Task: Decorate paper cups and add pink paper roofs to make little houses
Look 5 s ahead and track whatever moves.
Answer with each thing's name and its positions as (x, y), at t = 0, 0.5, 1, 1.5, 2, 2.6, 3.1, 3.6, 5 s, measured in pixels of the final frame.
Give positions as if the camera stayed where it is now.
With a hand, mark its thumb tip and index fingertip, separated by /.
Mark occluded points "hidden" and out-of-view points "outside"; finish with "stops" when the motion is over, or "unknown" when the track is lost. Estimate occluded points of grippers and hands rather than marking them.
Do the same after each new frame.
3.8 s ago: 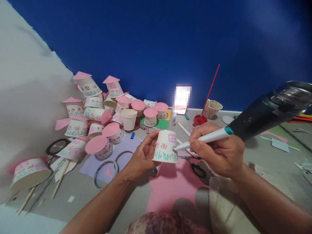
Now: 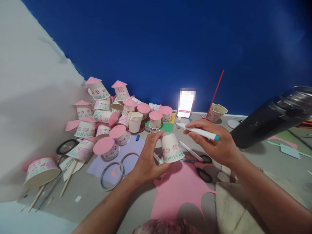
white paper cup with house drawings: (171, 148) (169, 149) (171, 146) (171, 150) (167, 145) (169, 144) (177, 137) (172, 135) (162, 141)
white marker with teal end: (198, 131) (183, 137) (187, 134) (185, 138) (211, 126) (218, 136) (224, 134) (207, 137) (203, 139)
left hand: (167, 160)/(166, 133) (169, 165)/(160, 130) (170, 165)/(163, 133) (167, 165)/(166, 133) (169, 156)/(164, 133) (165, 156)/(164, 133) (170, 147)/(172, 125) (170, 151)/(166, 127) (158, 161)/(160, 160)
right hand: (189, 132)/(185, 128) (176, 162)/(170, 135) (182, 168)/(175, 128) (177, 167)/(170, 132) (201, 127)/(194, 121) (211, 134)/(207, 134) (218, 132)/(215, 131) (204, 142)/(202, 132) (204, 142)/(199, 136)

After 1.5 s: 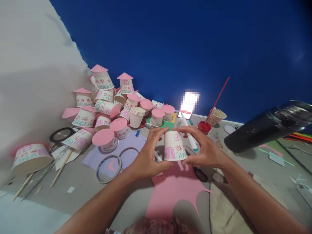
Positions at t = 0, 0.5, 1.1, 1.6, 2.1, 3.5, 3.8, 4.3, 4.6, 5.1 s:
white paper cup with house drawings: (175, 146) (169, 142) (172, 141) (180, 135) (176, 132) (165, 137) (164, 137) (159, 132) (161, 132) (165, 143)
white marker with teal end: (190, 136) (218, 127) (221, 138) (225, 137) (208, 138) (203, 139) (201, 141) (204, 139) (205, 137) (203, 140)
left hand: (169, 160)/(172, 129) (170, 153)/(169, 130) (167, 153)/(168, 129) (172, 144)/(177, 123) (174, 147)/(170, 124) (159, 156)/(161, 156) (162, 151)/(167, 133) (157, 140)/(157, 121) (152, 140)/(163, 128) (159, 150)/(165, 137)
right hand: (179, 163)/(176, 129) (208, 127)/(201, 121) (215, 134)/(210, 134) (220, 134)/(216, 133) (205, 142)/(203, 133) (204, 143)/(199, 137) (202, 144)/(197, 138) (206, 141)/(200, 137) (206, 141)/(202, 135) (203, 142)/(200, 136)

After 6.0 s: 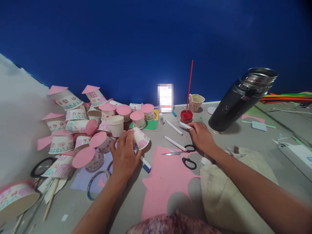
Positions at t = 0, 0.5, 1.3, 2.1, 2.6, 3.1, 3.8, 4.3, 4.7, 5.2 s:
white paper cup with house drawings: (141, 138) (144, 144) (142, 137) (142, 137) (142, 137) (142, 137) (143, 139) (143, 136) (136, 134) (130, 141)
white marker with teal end: (188, 127) (191, 123) (189, 116) (185, 124) (181, 125) (182, 130) (190, 131) (190, 131) (190, 131) hidden
white marker with pink end: (175, 144) (175, 144) (175, 144) (175, 144) (175, 144) (175, 144) (175, 143) (182, 134) (174, 110) (160, 136)
small teal marker cap: (174, 114) (174, 114) hidden (172, 114) (172, 116) (175, 124) (180, 128) (180, 128) (180, 128) hidden
left hand: (137, 145)/(134, 130) (148, 148)/(143, 134) (183, 115)/(180, 110) (175, 110)/(171, 108) (178, 112)/(172, 113) (182, 121)/(179, 120) (146, 149)/(142, 132) (143, 146)/(137, 126) (139, 145)/(132, 124) (134, 155)/(126, 132)
right hand: (191, 128)/(187, 127) (194, 124)/(191, 121) (199, 116)/(195, 115) (194, 123)/(189, 125) (190, 125)/(187, 127) (186, 128)/(184, 130) (177, 146)/(182, 145) (182, 134)/(177, 130) (179, 108)/(170, 111) (154, 138)/(153, 140)

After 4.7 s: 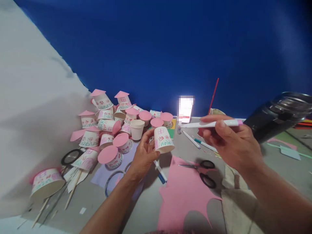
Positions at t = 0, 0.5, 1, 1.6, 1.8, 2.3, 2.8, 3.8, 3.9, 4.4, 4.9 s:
white paper cup with house drawings: (163, 140) (157, 146) (156, 147) (158, 146) (159, 147) (159, 146) (160, 147) (160, 146) stops
white marker with pink end: (212, 124) (189, 146) (184, 151) (188, 147) (186, 149) (188, 146) (189, 147) (192, 145) (191, 146) (194, 144) (198, 143)
left hand: (164, 151)/(157, 130) (156, 160)/(153, 136) (158, 159)/(154, 137) (157, 160)/(153, 137) (158, 160)/(154, 137) (157, 162)/(154, 137) (158, 162)/(153, 137) (159, 162)/(153, 138) (160, 162)/(153, 138) (163, 159)/(154, 137) (165, 159)/(151, 136)
right hand: (219, 123)/(204, 123) (184, 147)/(182, 149) (177, 153)/(175, 156) (182, 148)/(181, 152) (179, 151)/(178, 154) (182, 148)/(181, 152) (182, 148)/(182, 153) (185, 146)/(185, 152) (184, 147)/(184, 154) (185, 145)/(186, 152) (188, 144)/(189, 151)

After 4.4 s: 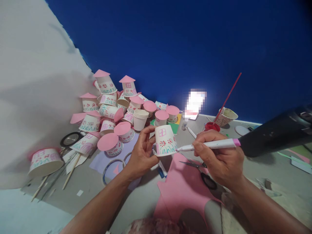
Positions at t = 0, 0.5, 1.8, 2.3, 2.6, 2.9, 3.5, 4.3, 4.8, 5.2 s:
white marker with pink end: (209, 145) (214, 145) (208, 145) (200, 155) (201, 152) (202, 152) (204, 153) (212, 148) (215, 148) (219, 145)
left hand: (166, 154)/(158, 130) (169, 155)/(155, 128) (162, 159)/(165, 131) (160, 159)/(163, 134) (162, 159)/(163, 134) (164, 159)/(163, 134) (163, 162)/(163, 134) (165, 161)/(161, 134) (166, 161)/(161, 134) (168, 160)/(160, 135)
right hand: (195, 143)/(195, 151) (199, 143)/(199, 151) (190, 147)/(185, 136) (184, 157)/(181, 157) (187, 155)/(184, 158) (187, 153)/(185, 158) (190, 153)/(185, 159) (197, 149)/(192, 155) (199, 146)/(195, 154) (201, 145)/(198, 151)

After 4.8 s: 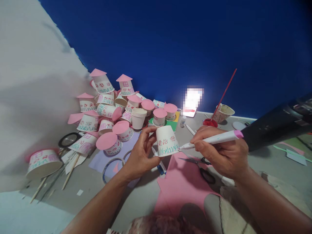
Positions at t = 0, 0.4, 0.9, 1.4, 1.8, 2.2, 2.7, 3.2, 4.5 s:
white marker with pink end: (211, 140) (214, 138) (218, 140) (219, 137) (219, 137) (202, 131) (181, 137) (209, 144) (204, 144)
left hand: (164, 157)/(159, 131) (166, 156)/(158, 131) (167, 155)/(157, 129) (168, 155)/(156, 128) (168, 155)/(156, 127) (168, 158)/(157, 127) (167, 163)/(163, 127) (161, 154)/(158, 128) (163, 157)/(159, 129)
right hand: (195, 140)/(192, 148) (197, 138)/(195, 145) (199, 141)/(196, 145) (201, 139)/(198, 142) (201, 139)/(198, 142) (181, 147)/(184, 125) (175, 161)/(170, 130) (191, 148)/(186, 148) (189, 144)/(187, 151)

